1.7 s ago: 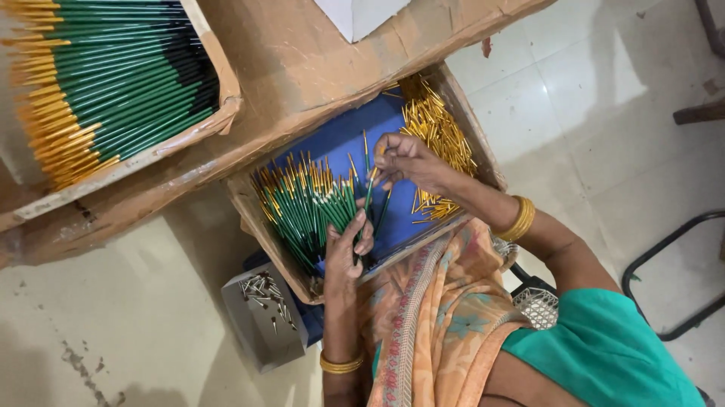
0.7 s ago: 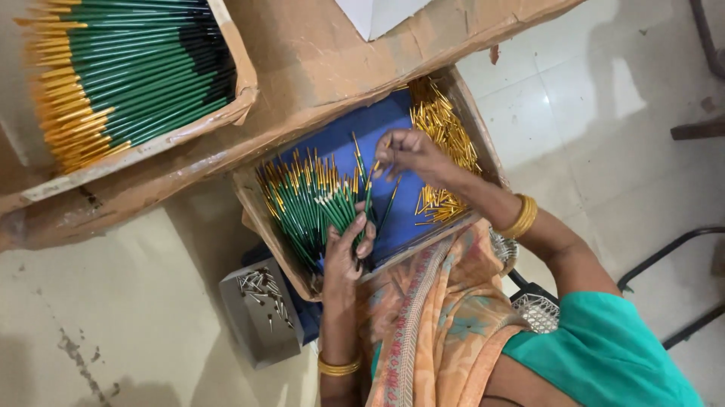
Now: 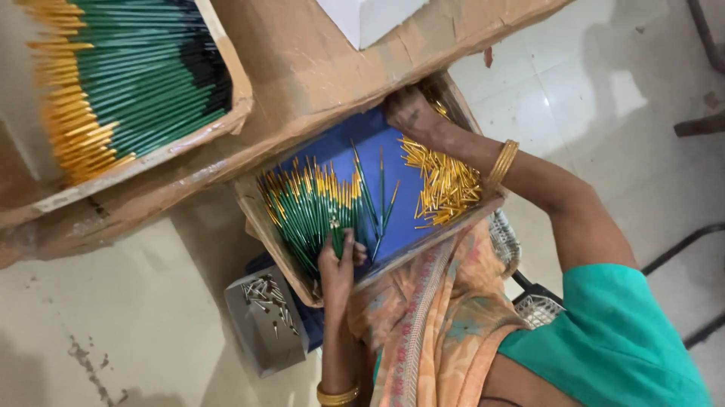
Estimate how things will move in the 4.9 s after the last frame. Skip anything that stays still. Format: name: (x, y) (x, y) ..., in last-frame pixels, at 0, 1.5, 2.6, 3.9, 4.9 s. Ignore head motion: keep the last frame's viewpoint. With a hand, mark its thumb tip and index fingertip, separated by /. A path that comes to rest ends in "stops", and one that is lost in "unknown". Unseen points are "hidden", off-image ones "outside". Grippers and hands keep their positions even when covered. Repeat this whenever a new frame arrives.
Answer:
bunch of green brush handles: (338, 235) (337, 223) (346, 223) (331, 227) (339, 233)
left hand: (350, 237)/(354, 231) (357, 224)/(360, 213) (363, 226)/(365, 214) (352, 230)/(354, 216) (351, 240)/(349, 228)
right hand: (397, 112)/(397, 108) (370, 168)/(369, 167) (392, 139)/(391, 135) (376, 160)/(375, 159) (396, 135)/(389, 123)

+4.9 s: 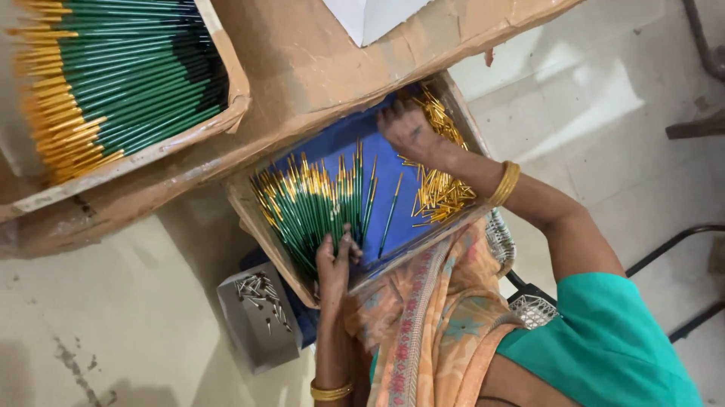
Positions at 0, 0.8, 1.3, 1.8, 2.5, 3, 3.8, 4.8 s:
bunch of green brush handles: (336, 230) (353, 221) (339, 226) (346, 217) (346, 219) (347, 216) (343, 224) (350, 222)
green paintbrush with gold tip: hidden hidden hidden (377, 206) (388, 191) stops
left hand: (348, 236)/(347, 224) (371, 221)/(370, 210) (352, 232)/(350, 219) (369, 222)/(372, 212) (359, 225)/(338, 207) (365, 217)/(374, 208) (353, 230)/(352, 216) (356, 227)/(352, 206)
right hand: (395, 129)/(388, 117) (375, 178)/(378, 181) (398, 123)/(387, 101) (382, 182)/(384, 184) (400, 113)/(411, 125) (386, 164)/(384, 168) (405, 115)/(411, 120) (383, 165)/(385, 164)

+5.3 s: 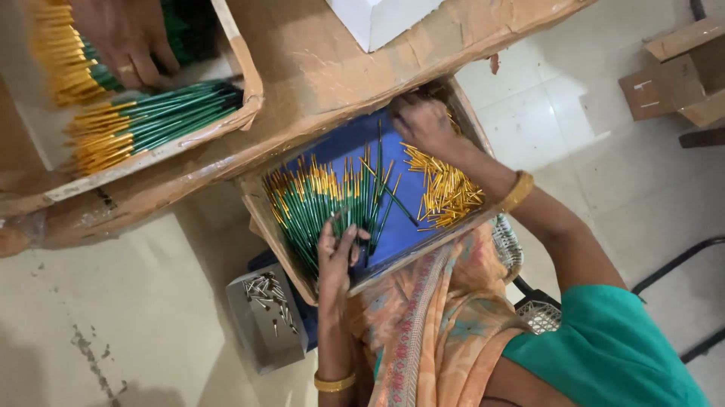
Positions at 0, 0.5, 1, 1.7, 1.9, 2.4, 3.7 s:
bunch of green brush handles: (340, 228) (355, 217) (371, 210) (348, 216) (343, 227) (351, 232) hidden
left hand: (352, 225)/(347, 207) (371, 219)/(373, 208) (380, 206)/(386, 196) (356, 222)/(355, 204) (358, 225)/(363, 210) stops
right hand: (400, 121)/(402, 120) (381, 179)/(382, 182) (414, 104)/(411, 95) (379, 169)/(378, 167) (379, 169)/(378, 170) (366, 183)/(368, 186) (407, 136)/(405, 132)

